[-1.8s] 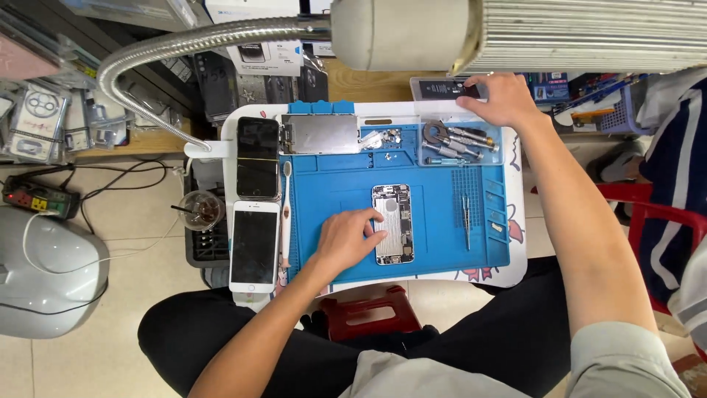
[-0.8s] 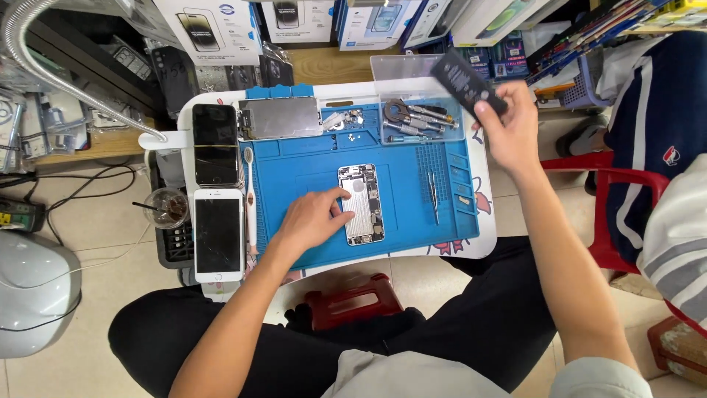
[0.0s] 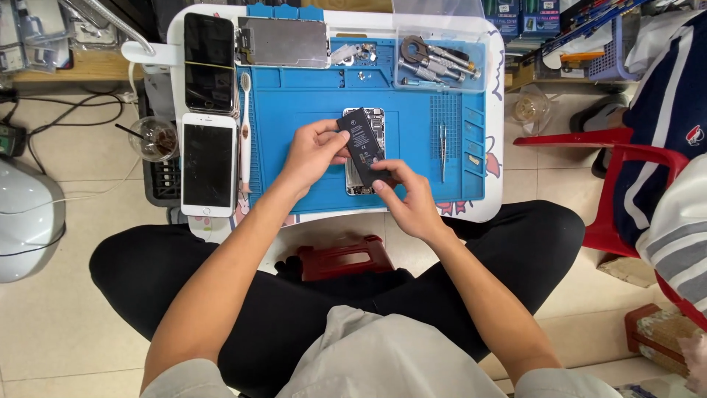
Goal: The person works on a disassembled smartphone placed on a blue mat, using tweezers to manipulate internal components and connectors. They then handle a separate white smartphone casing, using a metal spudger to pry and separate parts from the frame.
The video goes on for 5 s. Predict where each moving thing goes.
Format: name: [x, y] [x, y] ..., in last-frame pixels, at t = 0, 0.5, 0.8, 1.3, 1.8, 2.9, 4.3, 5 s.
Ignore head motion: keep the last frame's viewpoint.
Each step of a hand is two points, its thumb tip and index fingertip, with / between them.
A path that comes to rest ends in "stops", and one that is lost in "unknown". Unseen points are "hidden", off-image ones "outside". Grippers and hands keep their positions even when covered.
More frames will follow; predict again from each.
left hand: [348, 134]/[349, 127] [355, 143]/[350, 123] [354, 150]/[351, 130] [350, 152]/[348, 132] [352, 157]/[347, 134] [356, 164]/[352, 128] [359, 177]/[369, 171] [360, 175]/[369, 169]
right hand: [376, 182]/[373, 168] [365, 192]/[367, 177] [366, 190]/[366, 173] [368, 188]/[376, 160] [370, 184]/[376, 158] [381, 161]/[389, 154] stops

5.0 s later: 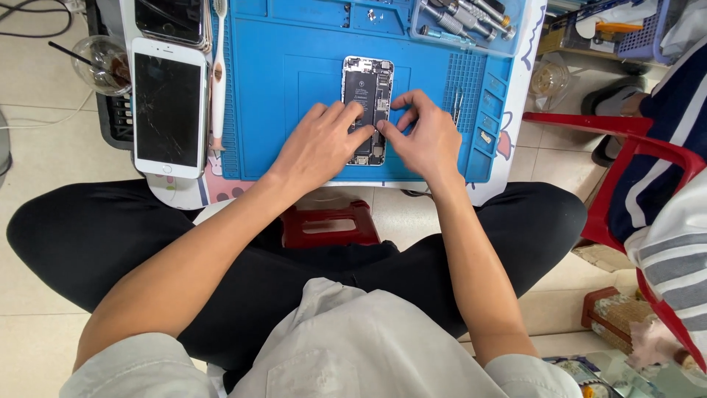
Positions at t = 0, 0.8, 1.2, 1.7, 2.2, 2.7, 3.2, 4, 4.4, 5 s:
left hand: [356, 138]/[367, 132] [354, 138]/[365, 131] [351, 139]/[361, 133] [360, 132]/[382, 110] [362, 135]/[379, 113] [362, 135]/[375, 111] [363, 168]/[372, 131] [363, 168]/[370, 127] stops

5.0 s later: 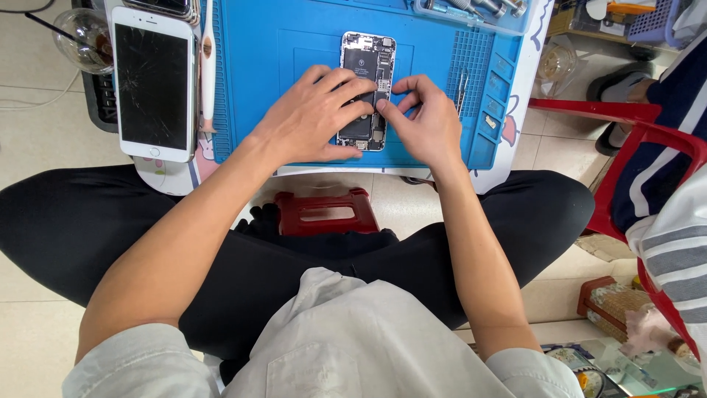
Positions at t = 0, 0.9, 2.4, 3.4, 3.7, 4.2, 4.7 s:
curved metal tweezers: [461, 98] [461, 98] [405, 120] stops
left hand: [362, 155]/[365, 106] [367, 159]/[372, 94] [377, 148]/[374, 99] [377, 146]/[378, 94] stops
right hand: [380, 101]/[394, 93] [387, 114]/[386, 113] [401, 119]/[401, 114] [397, 116]/[398, 111] [397, 117]/[397, 113] [395, 117]/[396, 115] [397, 116]/[396, 108]

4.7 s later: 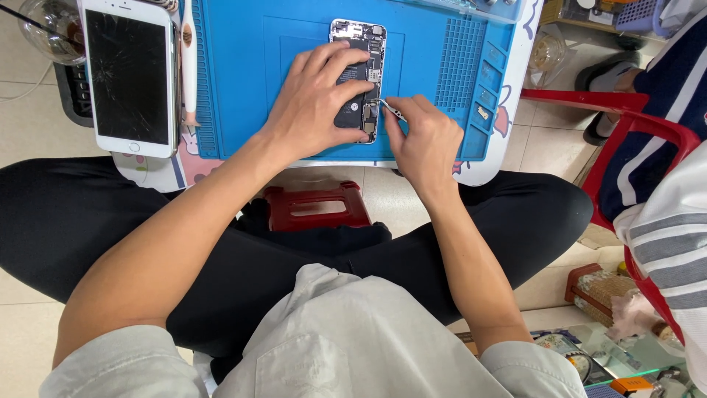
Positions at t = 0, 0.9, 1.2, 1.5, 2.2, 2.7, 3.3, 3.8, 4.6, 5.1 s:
black phone battery: [350, 85] [349, 84] [348, 85] [349, 84] [350, 84] [350, 85] [350, 84] [350, 84] [349, 84] [334, 83]
curved metal tweezers: [398, 114] [403, 112] [406, 112] [402, 111] [394, 120] [390, 125] [386, 126] [381, 122] [427, 87] [421, 106]
left hand: [368, 138]/[369, 85] [369, 139]/[370, 85] [367, 138]/[369, 86] [367, 139]/[367, 86] [366, 137]/[369, 86] [364, 137]/[367, 88] [366, 136]/[368, 86] [366, 136]/[367, 86] [365, 139]/[360, 106] [327, 83]/[313, 35]
right hand: [388, 107]/[387, 100] [386, 105]/[385, 101] [387, 104]/[387, 103] [386, 107]/[389, 103] [384, 112]/[389, 113] [388, 125]/[386, 110] [382, 124]/[385, 118] [377, 120]/[383, 116] [424, 82]/[430, 88] [340, 112]/[371, 91]

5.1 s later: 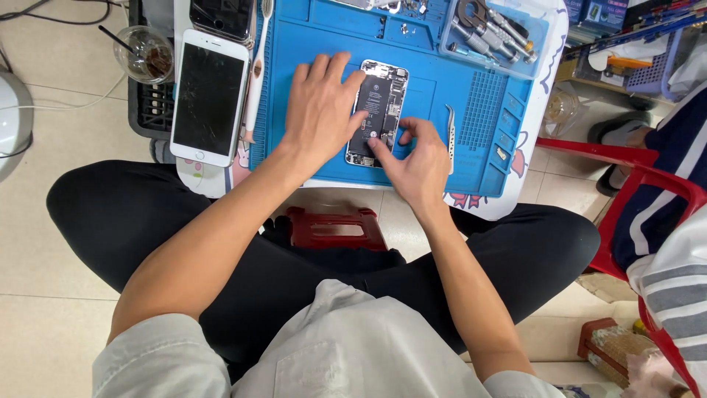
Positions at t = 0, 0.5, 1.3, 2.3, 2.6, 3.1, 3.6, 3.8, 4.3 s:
black phone battery: [370, 115] [328, 114] hidden hidden [295, 86] stops
open smartphone chassis with circuit board: [377, 114] [328, 102] [310, 87] [309, 92] [304, 86] stops
white phone screen assembly with metal backplate: [359, 3] [359, 3] [359, 3] [385, 10] [434, 89] [400, 121] [391, 132] stops
left hand: [365, 114]/[358, 74] [346, 100]/[330, 69] [340, 104]/[328, 67] [340, 48]/[323, 24] [376, 78]/[369, 53] [378, 103]/[375, 85] [377, 99]/[372, 98] [378, 95]/[375, 99] [380, 85]/[380, 92]
right hand: [375, 140]/[403, 124] [314, 144]/[354, 101] [347, 137]/[344, 121] [392, 64]/outside [425, 130]/[456, 78] [383, 154]/[421, 113] [368, 155]/[418, 116] [373, 154]/[420, 110] [408, 118]/[413, 108]

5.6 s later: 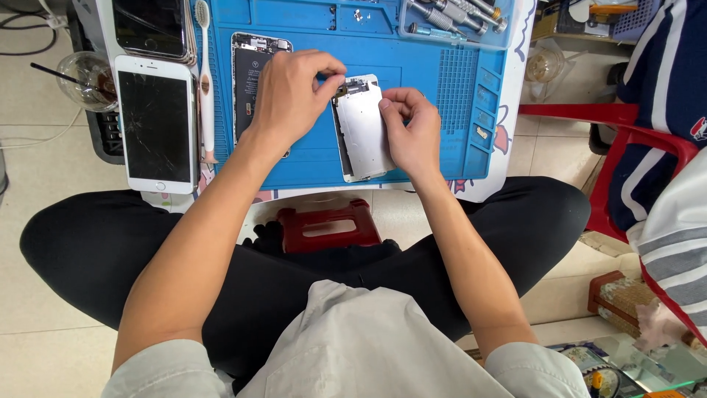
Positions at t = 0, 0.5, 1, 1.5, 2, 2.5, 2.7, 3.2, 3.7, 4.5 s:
left hand: [344, 76]/[344, 73] [340, 78]/[345, 72] [337, 78]/[345, 72] [337, 80]/[345, 78] [337, 82]/[344, 79] [339, 90]/[345, 77] [337, 93]/[345, 77] [347, 121]/[349, 59] stops
right hand: [386, 102]/[382, 99] [382, 98]/[379, 98] [375, 103]/[378, 95] [374, 107]/[378, 98] [370, 109]/[375, 92] [391, 122]/[384, 114] [388, 123]/[382, 120] [386, 123]/[383, 122] [385, 132]/[386, 130] [388, 141]/[389, 145]

